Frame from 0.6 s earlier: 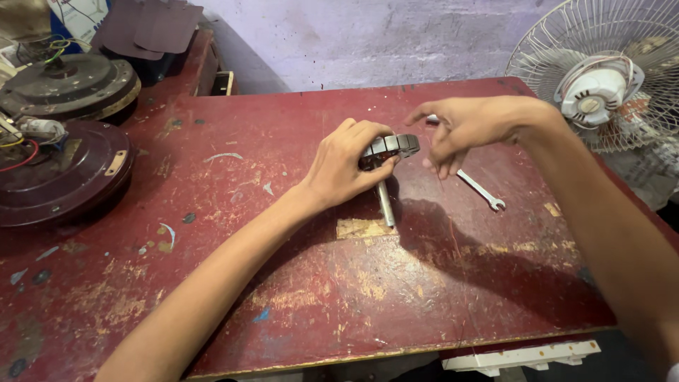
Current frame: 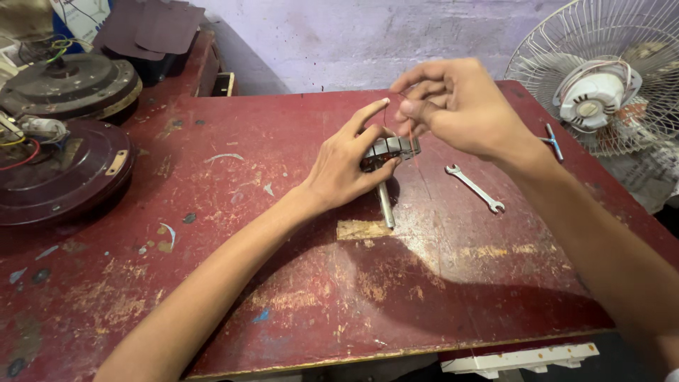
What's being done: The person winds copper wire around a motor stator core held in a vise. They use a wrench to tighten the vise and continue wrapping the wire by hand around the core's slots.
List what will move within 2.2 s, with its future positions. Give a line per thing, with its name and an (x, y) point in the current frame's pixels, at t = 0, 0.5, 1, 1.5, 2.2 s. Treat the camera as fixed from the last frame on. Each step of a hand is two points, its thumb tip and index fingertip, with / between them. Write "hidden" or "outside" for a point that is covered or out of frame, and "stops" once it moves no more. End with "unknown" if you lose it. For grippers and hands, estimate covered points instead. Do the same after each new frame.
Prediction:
thin copper wire: (401, 100) (397, 130) (395, 145) hidden hidden
left hand: (393, 164)/(378, 141) (393, 161)/(384, 113) (393, 165)/(388, 135) stops
right hand: (411, 104)/(398, 91) (407, 126)/(407, 126) (403, 146)/(402, 143) (400, 154)/(397, 149) (405, 182)/(404, 182)

